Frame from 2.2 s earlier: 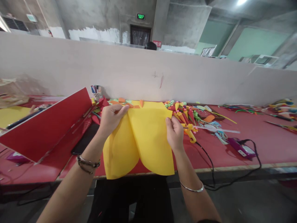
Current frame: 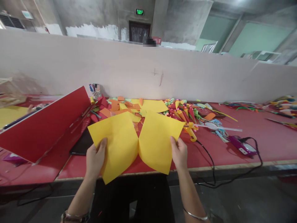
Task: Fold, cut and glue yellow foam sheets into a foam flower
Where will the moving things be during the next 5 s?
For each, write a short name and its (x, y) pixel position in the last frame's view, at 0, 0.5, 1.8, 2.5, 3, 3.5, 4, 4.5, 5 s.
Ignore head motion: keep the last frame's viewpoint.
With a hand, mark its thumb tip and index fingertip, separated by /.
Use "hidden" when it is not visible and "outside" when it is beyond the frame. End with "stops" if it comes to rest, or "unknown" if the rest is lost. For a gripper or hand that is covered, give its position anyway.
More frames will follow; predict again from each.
yellow foam sheet: (116, 146) (107, 146) hidden (128, 146) (141, 152) (142, 149) stops
yellow foam half sheet: (159, 141) (169, 138) (149, 107) stops
left hand: (108, 140)/(108, 142) (93, 140)/(93, 145) unknown
right hand: (170, 138)/(168, 138) (184, 137)/(182, 141) (144, 125)/(140, 113) (148, 136)/(149, 140) (150, 131)/(152, 134) (152, 127)/(153, 129) (152, 126)/(154, 129) (152, 126)/(145, 130) (152, 128)/(147, 133)

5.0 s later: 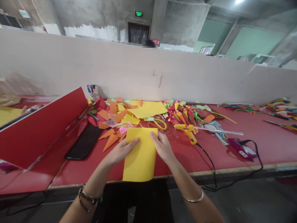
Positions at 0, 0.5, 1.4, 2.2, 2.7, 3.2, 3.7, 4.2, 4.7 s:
yellow foam sheet: (140, 154) (142, 156) (142, 150) (138, 151) (146, 180) (145, 173) (139, 173) (141, 171) (142, 180)
left hand: (140, 140)/(143, 141) (139, 140)/(143, 139) (139, 147)/(139, 155) (135, 151)/(137, 159) (136, 163)/(139, 154) (135, 155)/(133, 161) (132, 157)/(131, 161) (134, 153)/(134, 157) (134, 155)/(132, 162)
right hand: (151, 132)/(146, 137) (156, 129)/(150, 137) (155, 135)/(146, 138) (150, 140)/(154, 150) (139, 162)/(142, 164) (139, 155)/(141, 158) (155, 153)/(155, 157) (145, 156)/(148, 158) (142, 157)/(146, 163)

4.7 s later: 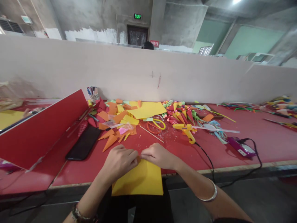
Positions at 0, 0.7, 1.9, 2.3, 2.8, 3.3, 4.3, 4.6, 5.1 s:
yellow foam sheet: (140, 178) (145, 168) (136, 162) (136, 161) (137, 161) (144, 161) (140, 167) (139, 169) (137, 166)
yellow foam quarter sheet: hidden hidden hidden hidden hidden hidden (167, 153) (172, 152) (156, 128)
left hand: (133, 155)/(130, 161) (133, 154)/(126, 163) (125, 146)/(126, 146) (120, 147)/(122, 142) (126, 156)/(126, 149) (130, 151)/(133, 144) (131, 151)/(135, 142) (133, 150)/(136, 142) (124, 195)/(136, 163)
right hand: (140, 156)/(144, 163) (146, 151)/(144, 153) (137, 182)/(138, 162) (139, 170)/(140, 165) (143, 146)/(147, 155) (155, 144)/(159, 153) (174, 150)/(178, 157) (179, 149)/(181, 156) (164, 125)/(162, 125)

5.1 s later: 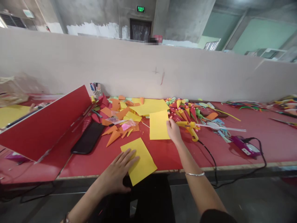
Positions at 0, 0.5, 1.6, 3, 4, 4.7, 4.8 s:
yellow foam sheet: (139, 161) (142, 155) (146, 151) (146, 151) (147, 151) (148, 150) (149, 149)
left hand: (127, 188)/(139, 158) (139, 176)/(141, 161) (139, 159)/(135, 163) (133, 163)/(142, 154) (134, 165)/(145, 150) (132, 167)/(145, 149) (132, 167)/(145, 149)
right hand: (167, 121)/(165, 122) (145, 176)/(141, 159) (148, 149)/(151, 153) (149, 147)/(151, 150) (149, 146)/(150, 149) (141, 174)/(136, 164) (146, 170)/(142, 162)

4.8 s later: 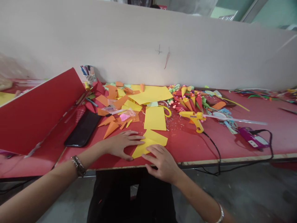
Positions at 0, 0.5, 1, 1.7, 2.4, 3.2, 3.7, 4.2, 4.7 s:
yellow foam sheet: (149, 142) (151, 143) (151, 148) (146, 154) (145, 148) stops
left hand: (131, 160)/(145, 142) (132, 161)/(146, 143) (142, 173)/(152, 150) (136, 168)/(143, 162) (137, 157)/(133, 159) (133, 154)/(130, 151) (130, 156)/(136, 147) stops
right hand: (147, 164)/(142, 156) (171, 153)/(167, 148) (149, 168)/(145, 158) (152, 165)/(146, 156) (147, 156)/(149, 157) (148, 153)/(152, 154) (150, 154)/(149, 141) (145, 155)/(151, 137) (166, 151)/(158, 138)

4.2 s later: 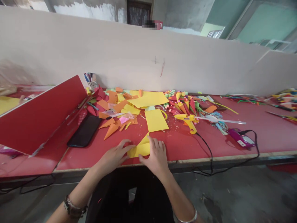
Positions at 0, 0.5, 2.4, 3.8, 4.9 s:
small yellow foam strip: hidden hidden hidden (152, 147) (125, 144)
left hand: (129, 155)/(135, 147) (128, 155)/(136, 147) (137, 151)/(140, 143) (138, 147)/(139, 138) (98, 126)/(87, 119)
right hand: (143, 155)/(148, 137) (162, 150)/(155, 138) (147, 140)/(144, 138) (154, 147)/(152, 141) (142, 139)/(144, 126)

